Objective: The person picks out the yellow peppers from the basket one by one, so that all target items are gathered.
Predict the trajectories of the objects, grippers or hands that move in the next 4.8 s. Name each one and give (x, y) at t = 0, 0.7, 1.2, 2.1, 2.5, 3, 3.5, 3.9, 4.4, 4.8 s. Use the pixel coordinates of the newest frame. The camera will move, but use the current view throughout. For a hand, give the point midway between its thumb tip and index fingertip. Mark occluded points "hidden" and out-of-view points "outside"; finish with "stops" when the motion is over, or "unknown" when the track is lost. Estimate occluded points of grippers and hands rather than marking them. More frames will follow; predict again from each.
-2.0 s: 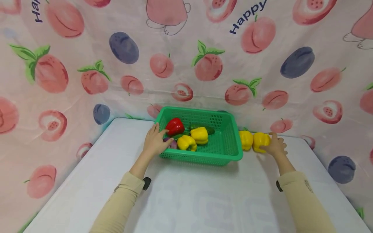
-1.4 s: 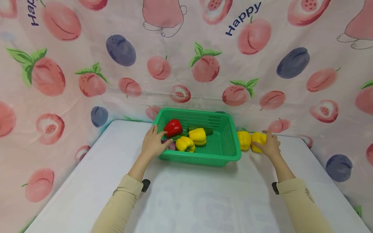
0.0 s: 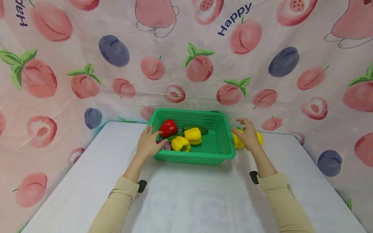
right hand: (235, 125) (216, 124) (206, 120) (196, 121) (190, 122) (191, 121) (192, 126) (192, 129) stops

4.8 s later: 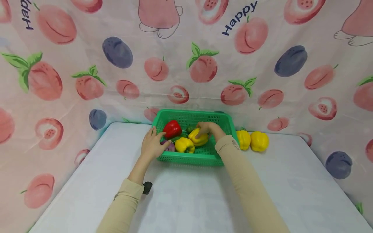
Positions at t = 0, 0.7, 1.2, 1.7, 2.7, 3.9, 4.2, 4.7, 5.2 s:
yellow bell pepper: (198, 137) (199, 137) (201, 135) (203, 132) (207, 124) (221, 128) (228, 130) (241, 135) (251, 140)
right hand: (196, 132) (194, 134) (196, 132) (201, 128) (206, 120) (223, 127) (231, 128) (244, 134) (254, 139)

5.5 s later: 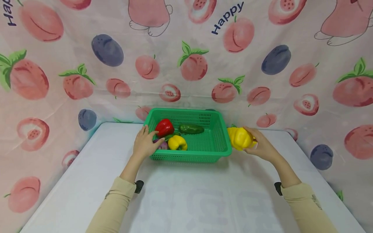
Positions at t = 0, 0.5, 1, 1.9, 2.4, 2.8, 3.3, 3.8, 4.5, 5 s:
yellow bell pepper: (242, 139) (240, 143) (237, 148) stops
right hand: (244, 138) (240, 143) (238, 148) (235, 151) (236, 149) (236, 149) (236, 145) (236, 139) (229, 135) (219, 133)

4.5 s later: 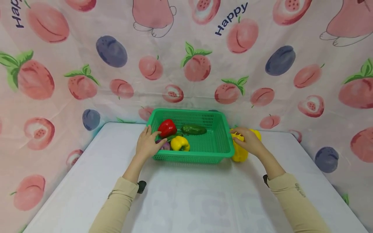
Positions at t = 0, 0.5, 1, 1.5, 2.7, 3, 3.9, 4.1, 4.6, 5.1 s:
right hand: (232, 136) (222, 133) (213, 131) (203, 130) (183, 138) (181, 142) (179, 147) (179, 147) (180, 146) (182, 143)

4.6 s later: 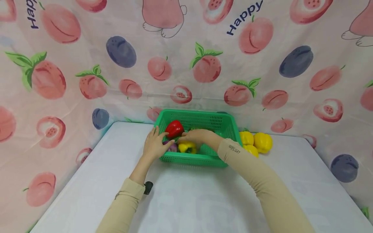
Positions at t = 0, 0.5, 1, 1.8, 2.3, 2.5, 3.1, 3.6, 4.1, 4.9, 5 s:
yellow bell pepper: (188, 147) (190, 144) (197, 139) (199, 139) (205, 135) (208, 134) (215, 131) (217, 134) (222, 137) (242, 139) (244, 139)
right hand: (188, 148) (190, 144) (197, 138) (198, 138) (204, 135) (207, 133) (214, 129) (218, 129) (224, 134) (244, 136) (247, 137)

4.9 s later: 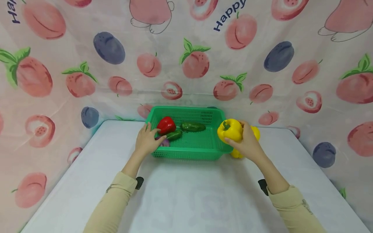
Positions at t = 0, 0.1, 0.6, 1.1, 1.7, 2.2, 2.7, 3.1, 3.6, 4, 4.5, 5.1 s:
yellow bell pepper: (230, 131) (232, 131) (247, 134) (254, 137) (260, 139) (259, 143) (257, 146) (257, 149) stops
right hand: (233, 129) (235, 129) (246, 131) (255, 132) (261, 132) (260, 136) (259, 139) (258, 142) (258, 144) (260, 143) (258, 145) (256, 144)

